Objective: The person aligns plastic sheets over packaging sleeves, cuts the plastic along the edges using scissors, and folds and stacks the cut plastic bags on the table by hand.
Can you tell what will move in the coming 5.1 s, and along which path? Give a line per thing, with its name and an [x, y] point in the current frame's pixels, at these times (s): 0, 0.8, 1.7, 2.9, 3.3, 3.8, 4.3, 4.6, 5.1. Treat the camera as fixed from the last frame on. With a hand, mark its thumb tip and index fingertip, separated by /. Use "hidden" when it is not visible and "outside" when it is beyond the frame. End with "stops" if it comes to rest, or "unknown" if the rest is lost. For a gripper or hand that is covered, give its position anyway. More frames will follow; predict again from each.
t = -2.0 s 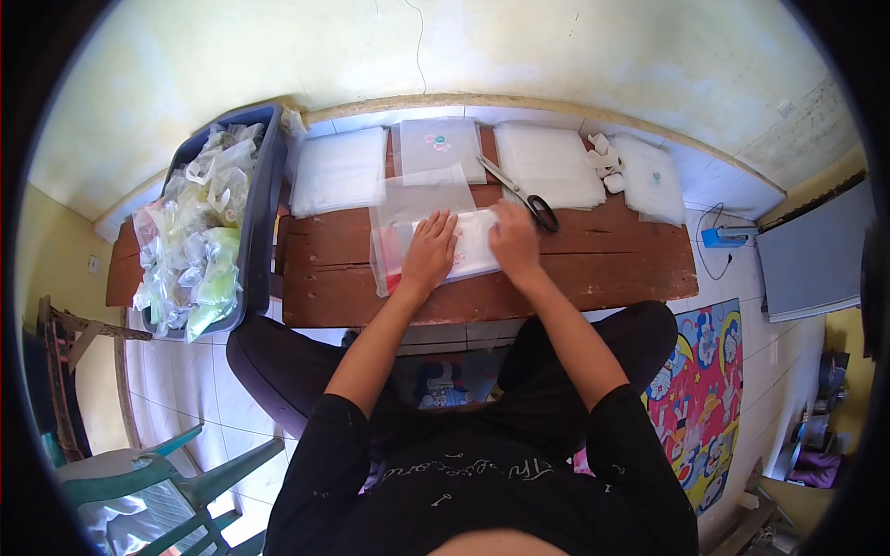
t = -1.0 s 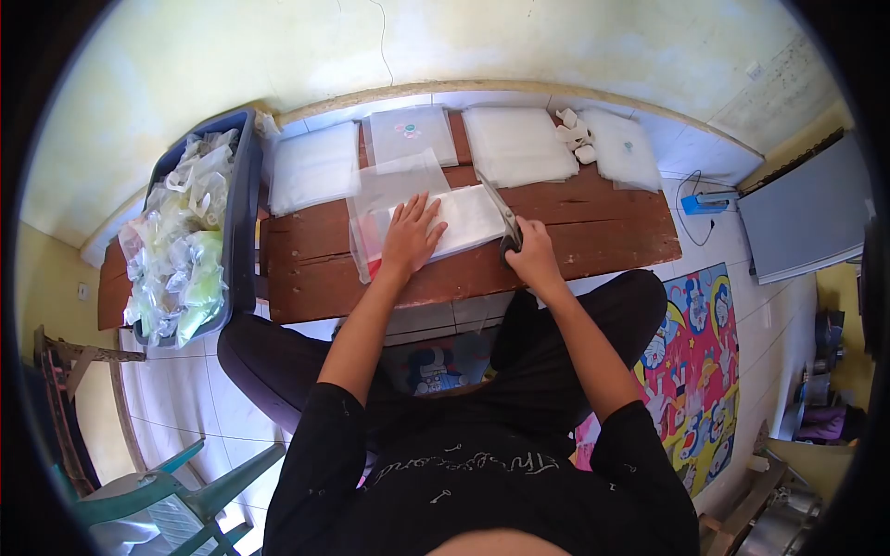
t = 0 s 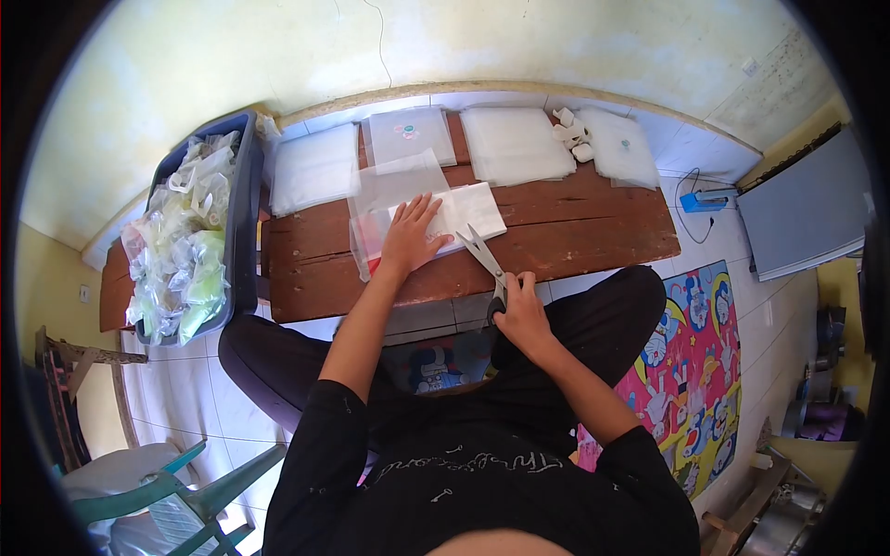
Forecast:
black-handled scissors: [494, 268] [488, 258] [483, 248] [485, 246] [483, 245] stops
left hand: [451, 238]/[437, 199] [443, 228]/[445, 203] [445, 229]/[438, 200] [440, 230]/[446, 206] [447, 226]/[451, 217] [444, 233]/[453, 223] stops

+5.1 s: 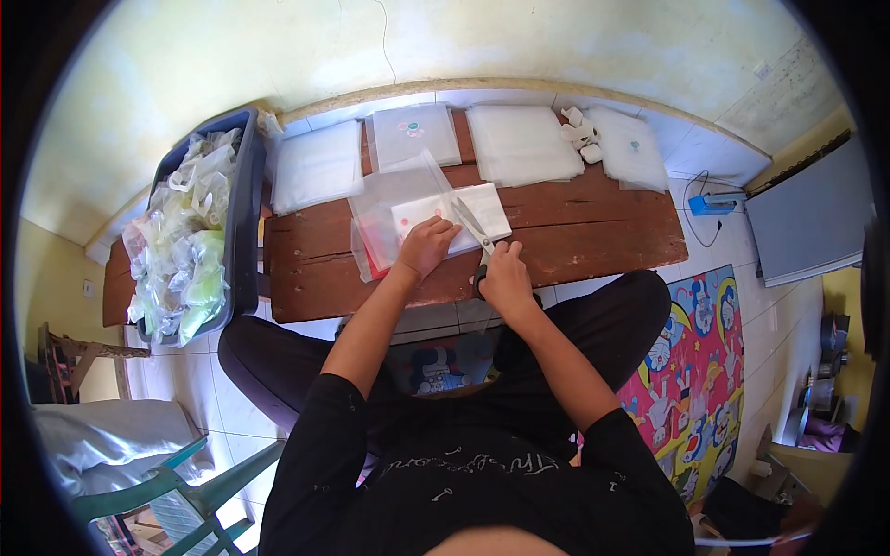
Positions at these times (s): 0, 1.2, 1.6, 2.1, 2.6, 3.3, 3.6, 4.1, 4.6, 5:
black-handled scissors: [485, 243] [513, 253] [490, 225] [443, 202] [446, 205] [432, 204] [445, 209] [441, 165] [446, 157] [462, 167]
left hand: [448, 237]/[459, 226] [450, 224]/[456, 216] [437, 231]/[444, 222] [445, 232]/[444, 229] [432, 212]/[439, 210] [438, 217]/[442, 215] [450, 224]/[450, 222] [360, 219]/[336, 204] [361, 214]/[340, 197] [377, 209]/[363, 190]
right hand: [483, 275]/[500, 253] [502, 289]/[523, 266] [486, 256]/[499, 233] [446, 240]/[458, 205] [453, 220]/[455, 199] [454, 245]/[451, 211] [458, 241]/[459, 211] [444, 184]/[456, 168] [450, 171]/[452, 163] [467, 185]/[472, 173]

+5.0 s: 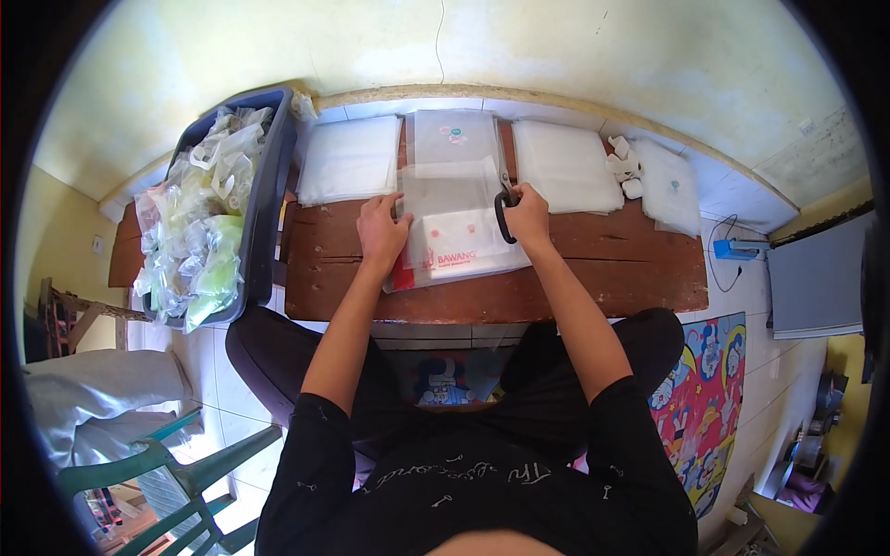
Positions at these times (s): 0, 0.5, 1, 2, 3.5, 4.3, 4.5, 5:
black-handled scissors: [503, 185] [523, 192] [535, 190] [503, 190] [490, 185] [476, 183] [481, 183] [471, 191]
clear plastic bag: [452, 213] [454, 214] [461, 216] [438, 215] [434, 220] stops
left hand: [409, 217]/[396, 194] [412, 201]/[396, 185] [419, 192]/[401, 191] [395, 205]/[396, 214] [388, 208]/[384, 219] stops
right hand: [505, 205]/[512, 193] [505, 207]/[515, 196] [509, 200]/[517, 192] [490, 213]/[497, 200] [495, 211]/[499, 199] [461, 180]/[465, 189] [466, 181]/[472, 191] [464, 210]/[485, 202]

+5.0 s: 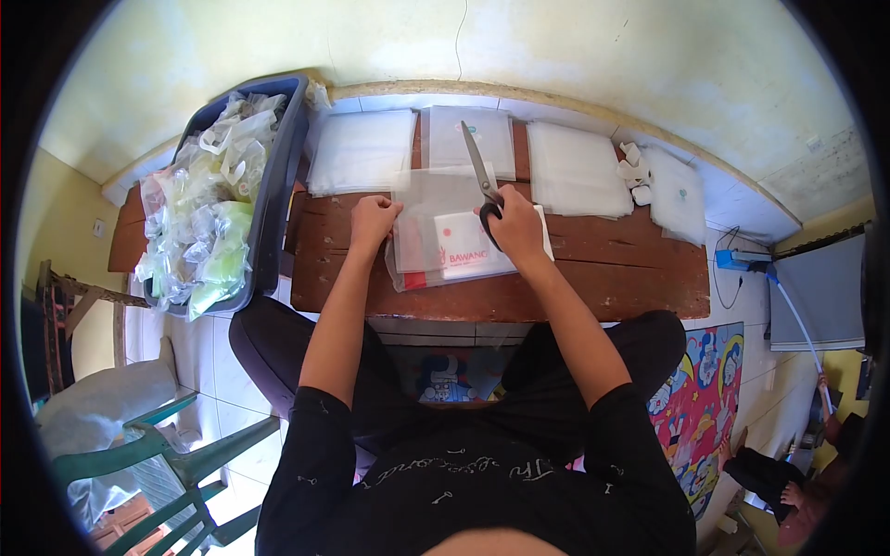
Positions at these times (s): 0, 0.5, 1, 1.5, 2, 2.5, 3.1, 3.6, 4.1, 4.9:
black-handled scissors: [487, 189] [476, 228] [466, 230] [460, 217] [467, 213] [470, 211] [517, 233] [526, 302] [520, 304] [511, 278]
left hand: [400, 205]/[395, 213] [401, 206]/[394, 211] [394, 204]/[386, 206] [388, 203]/[382, 206] [388, 201]/[378, 202] [446, 212]/[446, 187] [464, 226]/[467, 203] unknown
right hand: [479, 207]/[500, 201] [485, 245]/[495, 234] [478, 244]/[485, 231] [475, 232]/[481, 218] [477, 232]/[485, 219] [479, 230]/[487, 217] [511, 252]/[533, 246] [521, 328]/[545, 314] [521, 329]/[540, 314] [505, 305]/[529, 292]

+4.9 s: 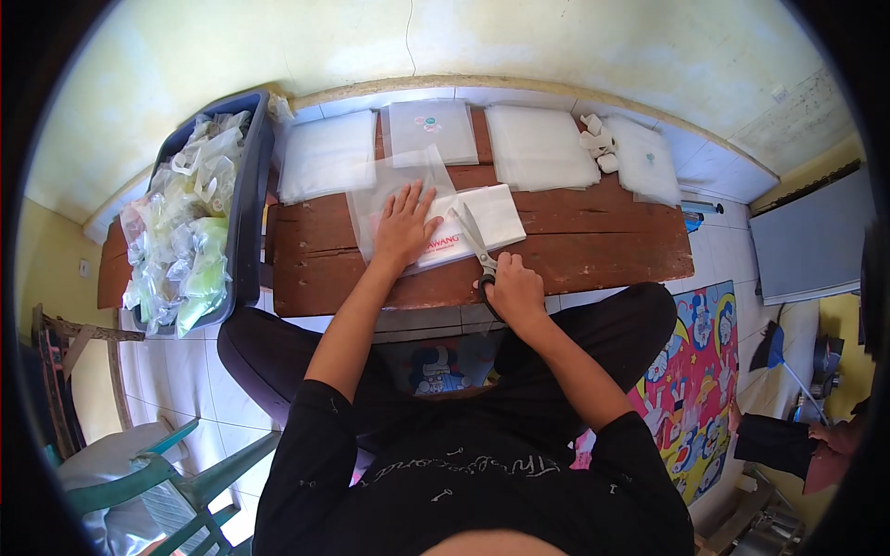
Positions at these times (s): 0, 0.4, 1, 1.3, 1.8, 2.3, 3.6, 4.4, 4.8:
black-handled scissors: [484, 257] [488, 262] [482, 250] [482, 249] [469, 232] [459, 208] [499, 178] [483, 191] [495, 188]
right hand: [482, 285]/[504, 269] [482, 284]/[506, 271] [481, 274]/[505, 260] [480, 274]/[505, 259] [480, 257]/[498, 242] [480, 232]/[493, 219] [503, 214]/[515, 205] [495, 217]/[499, 213] [464, 211]/[469, 202]

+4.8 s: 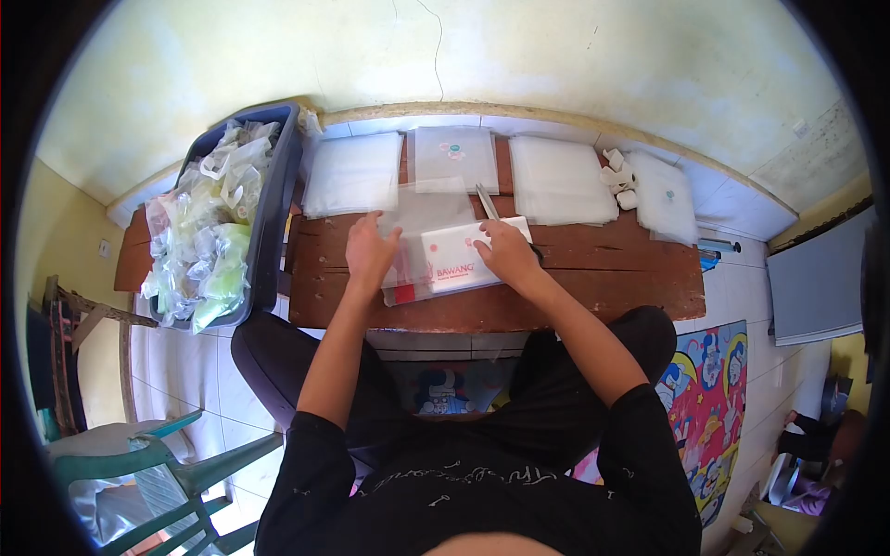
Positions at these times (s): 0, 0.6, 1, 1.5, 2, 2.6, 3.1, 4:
clear plastic bag: [428, 229] [423, 228] [421, 210] [435, 189] [489, 205] [514, 262] [460, 215] [472, 219]
left hand: [397, 230]/[383, 213] [387, 231]/[368, 218] [381, 208]/[375, 196] [385, 198]/[377, 185] [416, 263]/[404, 269] [463, 227]/[477, 222] [402, 175]/[413, 168] [434, 172]/[434, 154]
right hand: [480, 242]/[486, 233] [474, 255]/[474, 242] [470, 244]/[477, 226] [476, 220]/[483, 196] [518, 200]/[517, 199] [533, 212]/[530, 227] [509, 229]/[500, 214] [535, 217]/[527, 210]

